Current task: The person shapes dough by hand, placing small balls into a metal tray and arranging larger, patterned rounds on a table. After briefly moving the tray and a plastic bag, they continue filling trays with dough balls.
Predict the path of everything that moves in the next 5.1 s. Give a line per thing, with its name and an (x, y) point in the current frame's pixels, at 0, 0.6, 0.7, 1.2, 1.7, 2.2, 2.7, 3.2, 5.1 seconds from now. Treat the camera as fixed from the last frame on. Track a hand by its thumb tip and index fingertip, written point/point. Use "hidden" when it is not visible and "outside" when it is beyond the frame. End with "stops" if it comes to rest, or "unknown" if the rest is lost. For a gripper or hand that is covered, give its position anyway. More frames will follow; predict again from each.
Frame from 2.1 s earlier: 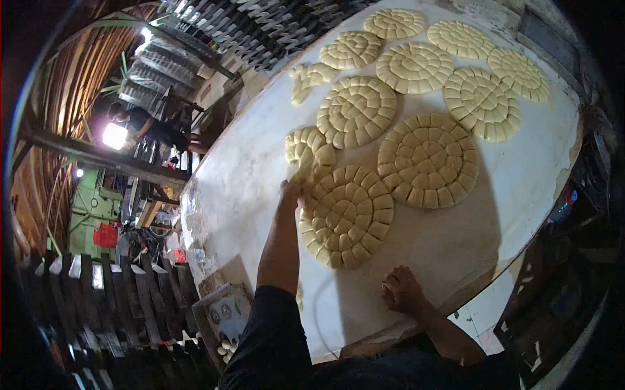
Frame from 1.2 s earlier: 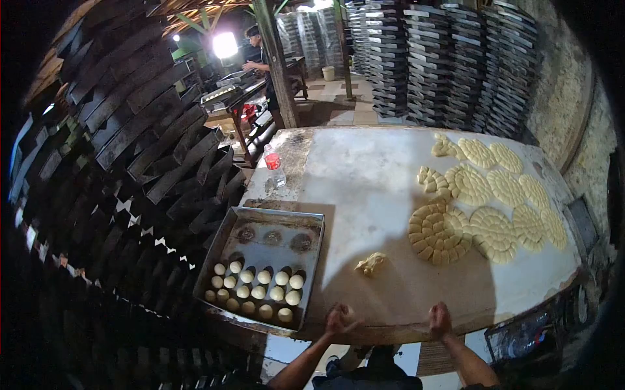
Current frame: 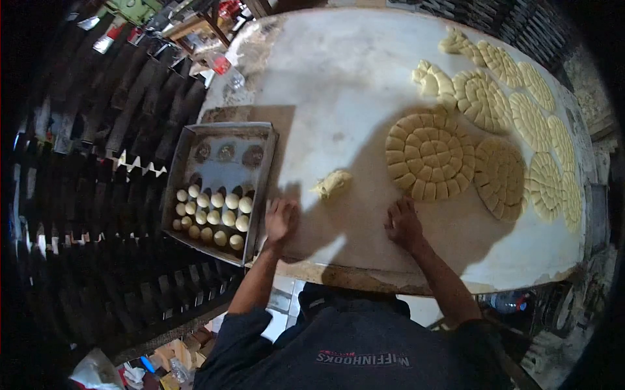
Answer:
irregular lump of dough: (332, 183) (336, 183) (331, 184) (345, 179) (321, 158) stops
small dough ball: (282, 213) hidden hidden hidden hidden (312, 209) (315, 200) (315, 201) hidden
small dough ball: (398, 216) hidden hidden hidden (393, 201) (387, 232) (373, 215) (377, 210) hidden
left hand: (298, 210)/(295, 205) (282, 236)/(283, 227) (261, 230)/(261, 221) (341, 195)/(346, 190) (328, 182)/(322, 165) (328, 207)/(321, 200) (328, 197)/(324, 190) (327, 197)/(323, 189) (421, 78)/(413, 74)
right hand: (387, 220)/(392, 213) (321, 194)/(327, 191) (320, 191)/(326, 188) (339, 186)/(345, 186) (386, 202)/(392, 195) (378, 239)/(382, 227) (366, 217)/(371, 209) (365, 206)/(369, 201) (470, 248)/(471, 250)

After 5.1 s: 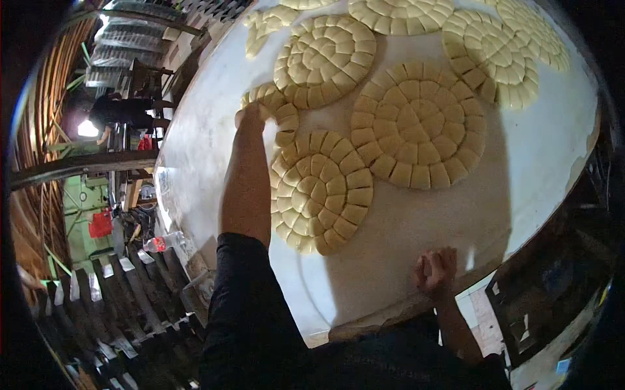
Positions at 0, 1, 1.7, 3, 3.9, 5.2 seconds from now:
small dough ball: (252, 112) (262, 349) (260, 336) (273, 308) (275, 332) hidden
small dough ball: hidden (274, 339) (269, 322) (341, 274) (343, 297) hidden
left hand: (262, 106)/(256, 108) (261, 368)/(263, 361) (252, 352)/(240, 348) (277, 306)/(272, 304) (267, 342)/(257, 333) (296, 130)/(284, 128)
right hand: (423, 258)/(427, 259) (258, 362)/(261, 356) (259, 340)/(258, 326) (326, 299)/(319, 288) (315, 307)/(319, 302) (370, 284)/(373, 276)

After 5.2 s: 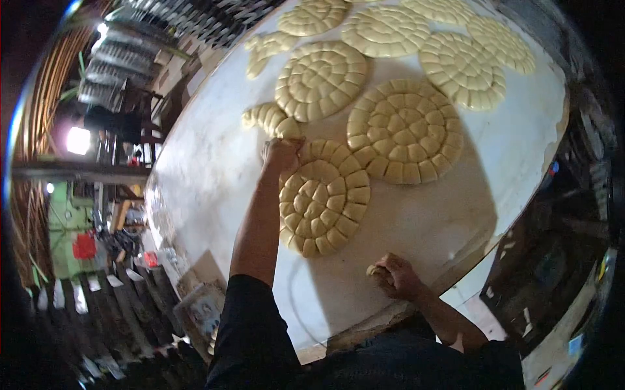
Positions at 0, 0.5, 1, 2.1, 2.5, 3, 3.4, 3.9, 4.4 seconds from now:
small dough ball: (288, 156) (267, 274) (286, 340) (284, 330) (304, 329) (301, 335) (299, 340) (297, 347) (288, 344)
small dough ball: (376, 272) (377, 238) (373, 288) (383, 263) (371, 291) (314, 310) (337, 309) (369, 305) (359, 298)
left hand: (294, 144)/(282, 143) (265, 267)/(264, 262) (290, 336)/(286, 332) (291, 320)/(288, 318) (308, 326)/(304, 322) (249, 293)/(243, 287) (258, 312)/(257, 308) (297, 340)/(293, 337) (299, 338)/(294, 334)
right hand: (376, 276)/(377, 267) (361, 269)/(368, 260) (354, 310)/(358, 306) (357, 280)/(355, 272) (342, 301)/(344, 295) (287, 324)/(292, 316) (272, 317)/(261, 303) (351, 324)/(342, 315) (345, 319)/(340, 310)

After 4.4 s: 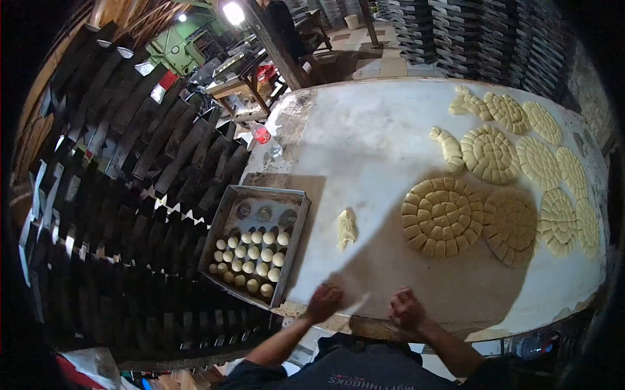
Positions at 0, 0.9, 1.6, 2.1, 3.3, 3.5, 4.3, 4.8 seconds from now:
small dough ball: (328, 295) (284, 220) (289, 221) stops
small dough ball: (400, 306) (330, 238) (295, 206) stops
small dough ball: hidden hidden hidden (450, 160) (323, 291) (345, 263) (317, 274) (308, 282)
small dough ball: hidden hidden hidden hidden (436, 314) (441, 278) (454, 289) (456, 309)
left hand: (343, 297)/(342, 292) (289, 217)/(287, 207) (407, 190)/(405, 181) (460, 165)/(450, 167) (334, 295)/(333, 287) (365, 271)/(357, 263) (332, 272)/(332, 267) (300, 280)/(303, 268)
right hand: (391, 310)/(394, 300) (302, 235)/(307, 227) (431, 286)/(435, 283) (484, 292)/(485, 293) (430, 306)/(440, 302) (430, 278)/(436, 273) (441, 281)/(447, 272) (443, 297)/(444, 299)

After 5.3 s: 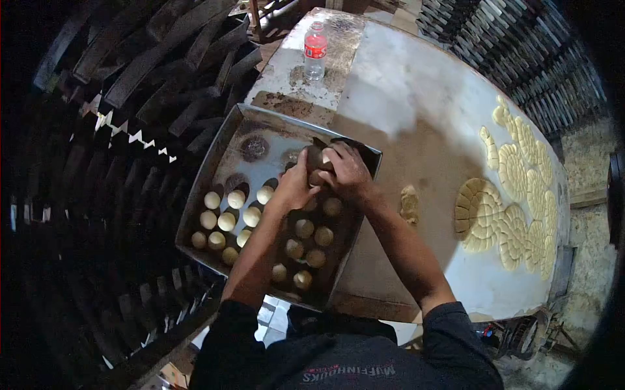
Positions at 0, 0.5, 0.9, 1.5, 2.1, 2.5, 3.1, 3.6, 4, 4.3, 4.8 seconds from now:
small dough ball: hidden hidden (476, 140) (444, 197) (384, 280) (407, 279) (433, 276) (418, 280) (289, 175) stops
small dough ball: hidden hidden hidden hidden (461, 297) (467, 271) (457, 283) (468, 280) (374, 196) (304, 156) hidden
left hand: (319, 186)/(304, 148) (473, 184)/(469, 173) (485, 143)/(473, 137) (448, 200)/(445, 196) (395, 283)/(388, 274) (440, 263)/(439, 255) (438, 276)/(439, 271) (414, 287)/(422, 277) (290, 182)/(288, 162) (289, 183)/(275, 151) (474, 174)/(470, 163)
right hand: (329, 170)/(331, 154) (476, 276)/(478, 276) (488, 284)/(486, 285) (486, 286)/(482, 285) (462, 303)/(467, 298) (469, 271)/(476, 267) (463, 280)/(469, 274) (474, 273)/(474, 273) (369, 201)/(375, 182) (311, 176)/(311, 160) (483, 281)/(483, 283)

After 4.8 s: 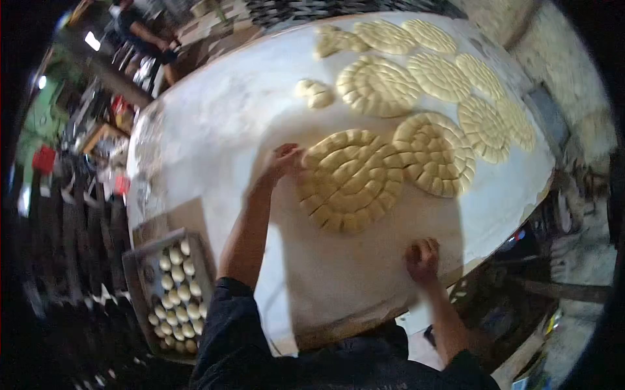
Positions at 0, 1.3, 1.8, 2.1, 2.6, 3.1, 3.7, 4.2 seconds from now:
small dough ball: hidden (297, 336) (284, 331) (298, 286) (293, 282) (281, 285) (155, 285) hidden
small dough ball: hidden (315, 342) (406, 297) (397, 254) (393, 248) (400, 229) (162, 292) (137, 279)
left hand: (298, 150)/(293, 141) (299, 333)/(291, 324) (289, 325)/(281, 319) (320, 283)/(307, 280) (307, 277)/(298, 273) (293, 285)/(288, 278) (160, 290)/(150, 279) (145, 272)/(130, 263)
right hand: (412, 248)/(416, 247) (306, 347)/(310, 328) (395, 295)/(403, 285) (383, 259)/(390, 250) (383, 249)/(387, 242) (393, 222)/(396, 219) (162, 295)/(157, 282) (204, 278)/(204, 274)

